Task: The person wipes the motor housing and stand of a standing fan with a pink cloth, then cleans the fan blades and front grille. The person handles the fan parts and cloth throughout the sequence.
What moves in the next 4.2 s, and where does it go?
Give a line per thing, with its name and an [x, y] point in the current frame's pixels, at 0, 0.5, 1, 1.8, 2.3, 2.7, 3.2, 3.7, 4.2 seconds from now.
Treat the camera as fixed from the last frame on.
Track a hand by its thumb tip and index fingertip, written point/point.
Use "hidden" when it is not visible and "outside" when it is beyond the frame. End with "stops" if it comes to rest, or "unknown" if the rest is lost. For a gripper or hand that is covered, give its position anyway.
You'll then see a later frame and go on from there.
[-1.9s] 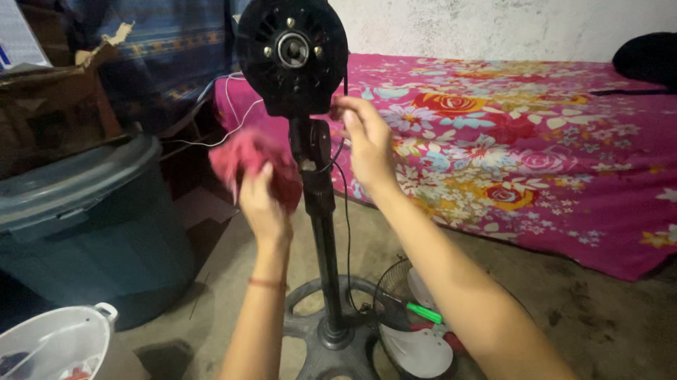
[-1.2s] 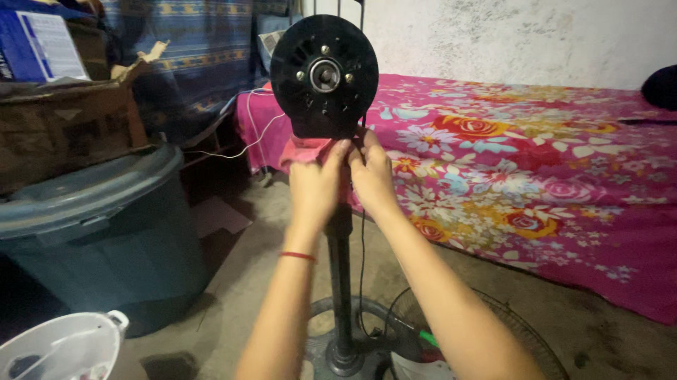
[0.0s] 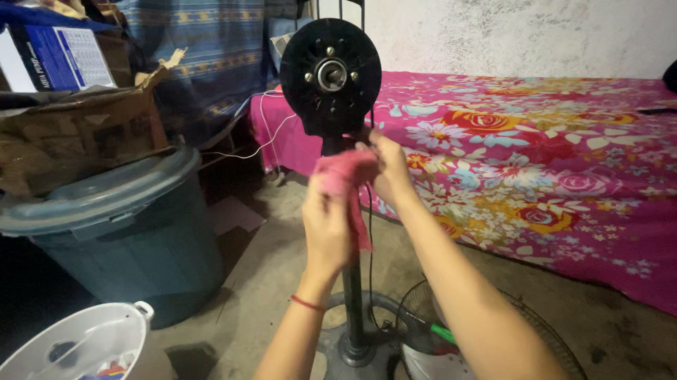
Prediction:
pink cloth: [347, 179] [350, 212] [374, 219] [334, 244] [361, 244] [338, 165] [335, 147] [331, 155] [318, 203]
left hand: [337, 192]/[346, 182] [338, 219]/[332, 165] [294, 202]/[343, 195] [325, 217]/[316, 214] [328, 250]/[334, 214] [289, 157]/[285, 148] [350, 147]/[314, 127] [341, 145]/[334, 140] [301, 196]/[294, 180]
right hand: [368, 134]/[355, 127] [366, 188]/[355, 184] [386, 186]/[369, 187] [356, 236]/[345, 216] [335, 206]/[332, 208] [381, 136]/[387, 130] [334, 154]/[347, 135] [337, 165]/[346, 138] [357, 201]/[347, 198]

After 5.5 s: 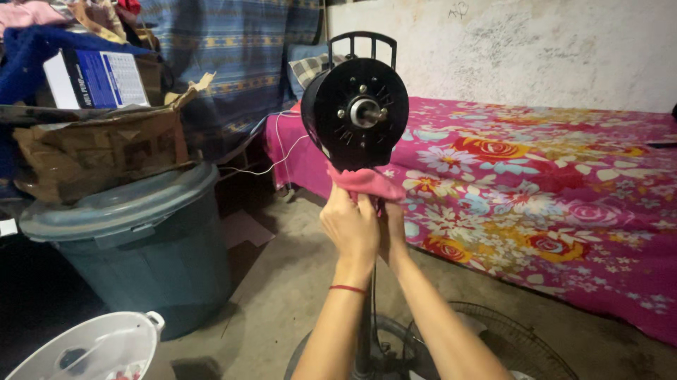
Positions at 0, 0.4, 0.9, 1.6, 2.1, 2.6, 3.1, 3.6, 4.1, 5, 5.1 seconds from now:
pink cloth: [364, 184] [361, 192] [334, 110] [349, 85] [342, 154] [317, 81] [301, 135] [347, 210] [373, 48] [358, 50] [342, 59]
black standing fan with bare motor head: [355, 112] [349, 113] [374, 116] [364, 125] [350, 116] [358, 117] [357, 117] [355, 118] [365, 118] stops
left hand: [360, 188]/[350, 172] [374, 193]/[303, 168] [348, 111]/[337, 70] [335, 71]/[340, 79] [357, 156]/[320, 109] [299, 60]/[305, 65] [291, 131]/[302, 127] [328, 184]/[341, 176] [363, 66]/[359, 73] [363, 70]/[345, 52] [355, 75]/[324, 61]
right hand: [375, 195]/[364, 194] [379, 215]/[375, 196] [368, 220]/[370, 177] [360, 233]/[361, 194] [393, 92]/[390, 58] [408, 103]/[397, 64] [407, 93]/[402, 63] [390, 77]/[401, 62] [387, 85]/[397, 67] [387, 4]/outside [353, 26]/[330, 28]

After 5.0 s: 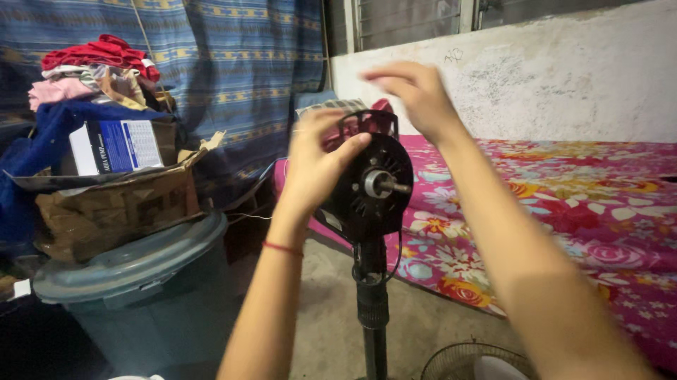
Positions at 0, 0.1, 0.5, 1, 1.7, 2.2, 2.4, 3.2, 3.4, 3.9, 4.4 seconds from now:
pink cloth: [358, 123] [342, 132] [342, 132] [367, 121] [387, 149] [373, 137] [354, 141] [333, 154] [358, 158] [365, 146] [377, 152]
black standing fan with bare motor head: [366, 184] [367, 182] [370, 183] [346, 182] [343, 188] [350, 195] stops
left hand: [363, 144]/[346, 125] [355, 148]/[325, 134] [346, 164]/[305, 142] [315, 155]/[329, 149] [310, 159]/[332, 155] [296, 145]/[343, 158] [295, 147]/[335, 160] [293, 142]/[339, 151] [297, 139]/[342, 148] stops
right hand: [384, 82]/[368, 76] [353, 101]/[332, 102] [382, 117]/[357, 128] [347, 128]/[361, 125] [393, 169]/[382, 159] [334, 172]/[322, 146] [337, 175]/[320, 168] [334, 162]/[344, 157] [359, 164]/[370, 165] [368, 164]/[368, 149] [390, 150]/[390, 144]

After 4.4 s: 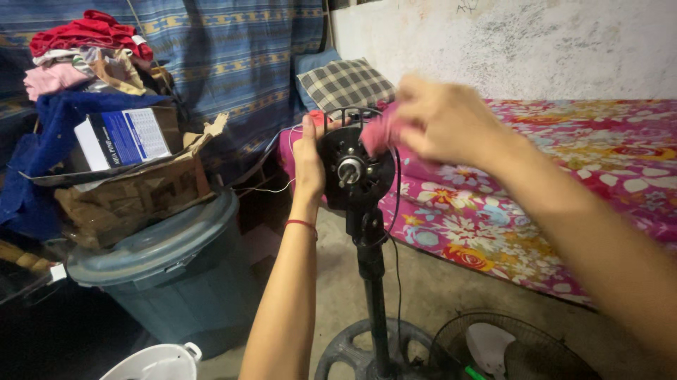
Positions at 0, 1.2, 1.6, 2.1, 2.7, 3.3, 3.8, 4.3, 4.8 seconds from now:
pink cloth: [386, 130] [400, 148] [399, 133] [392, 155] [410, 95] [399, 179] [411, 144] [392, 211] [391, 223]
black standing fan with bare motor head: [355, 169] [367, 167] [364, 167] [368, 164] [368, 166] [366, 165] [367, 166] [367, 169] [361, 165]
left hand: [307, 116]/[346, 122] [315, 117]/[351, 124] [315, 118]/[352, 124] [319, 118]/[350, 125] [325, 119]/[354, 122] [334, 119]/[354, 120] [335, 125]/[354, 125] [336, 129]/[351, 130] [336, 213]/[355, 192]
right hand: [398, 126]/[398, 120] [366, 109]/[369, 107] [371, 105]/[371, 106] [345, 114]/[347, 107] [416, 51]/[396, 48] [401, 185]/[410, 151] [426, 138]/[403, 139] [404, 191]/[394, 202] [401, 198]/[387, 203]

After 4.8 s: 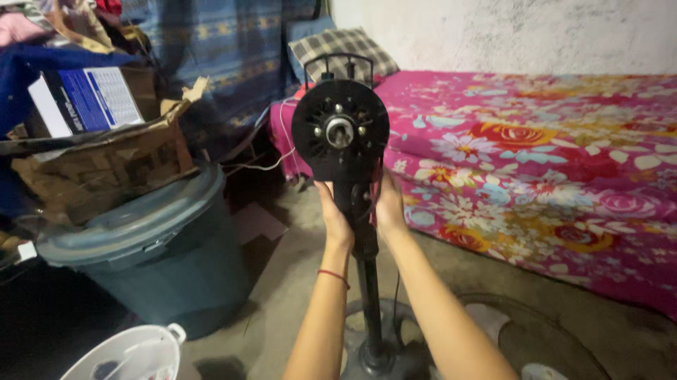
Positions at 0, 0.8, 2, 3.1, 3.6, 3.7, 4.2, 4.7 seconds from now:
pink cloth: [376, 195] [364, 216] [377, 251] [371, 240] [367, 232] [361, 219] [360, 237] [363, 234]
black standing fan with bare motor head: [340, 131] [335, 129] [328, 141] stops
left hand: [315, 184]/[336, 162] [331, 182]/[352, 180] [325, 211]/[325, 203] [351, 215]/[345, 213] [358, 230]/[347, 211] [361, 226]/[346, 209] [340, 225]/[335, 226] [340, 223]/[339, 224]
right hand: [385, 169]/[370, 174] [359, 185]/[373, 176] [393, 209]/[385, 200] [380, 178]/[376, 172] [384, 181]/[370, 169] [380, 180]/[370, 167] [366, 181]/[361, 172] [372, 172]/[373, 158]

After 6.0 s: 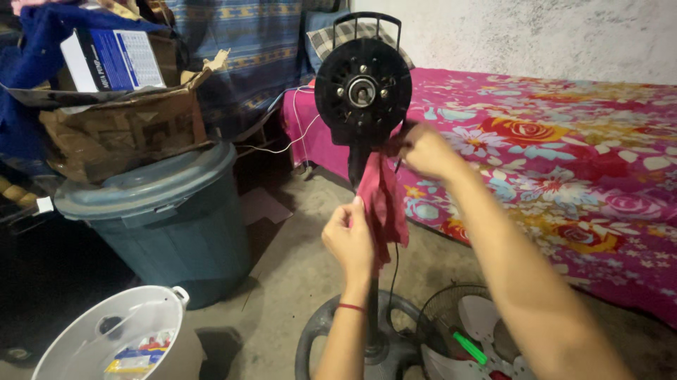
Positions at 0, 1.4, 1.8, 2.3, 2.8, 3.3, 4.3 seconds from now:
pink cloth: [383, 203] [335, 191] [371, 276] [374, 209] [401, 230] [379, 228] [375, 215]
left hand: [359, 199]/[366, 215] [351, 193]/[349, 183] [372, 190]/[382, 174] [369, 185]/[369, 179] [382, 199]/[380, 193] [362, 190]/[357, 186] [364, 182]/[362, 177]
right hand: [400, 153]/[393, 149] [400, 185]/[401, 169] [403, 194]/[391, 178] [418, 175]/[413, 170] [390, 169]/[383, 154] [411, 180]/[393, 162] [395, 154]/[387, 143]

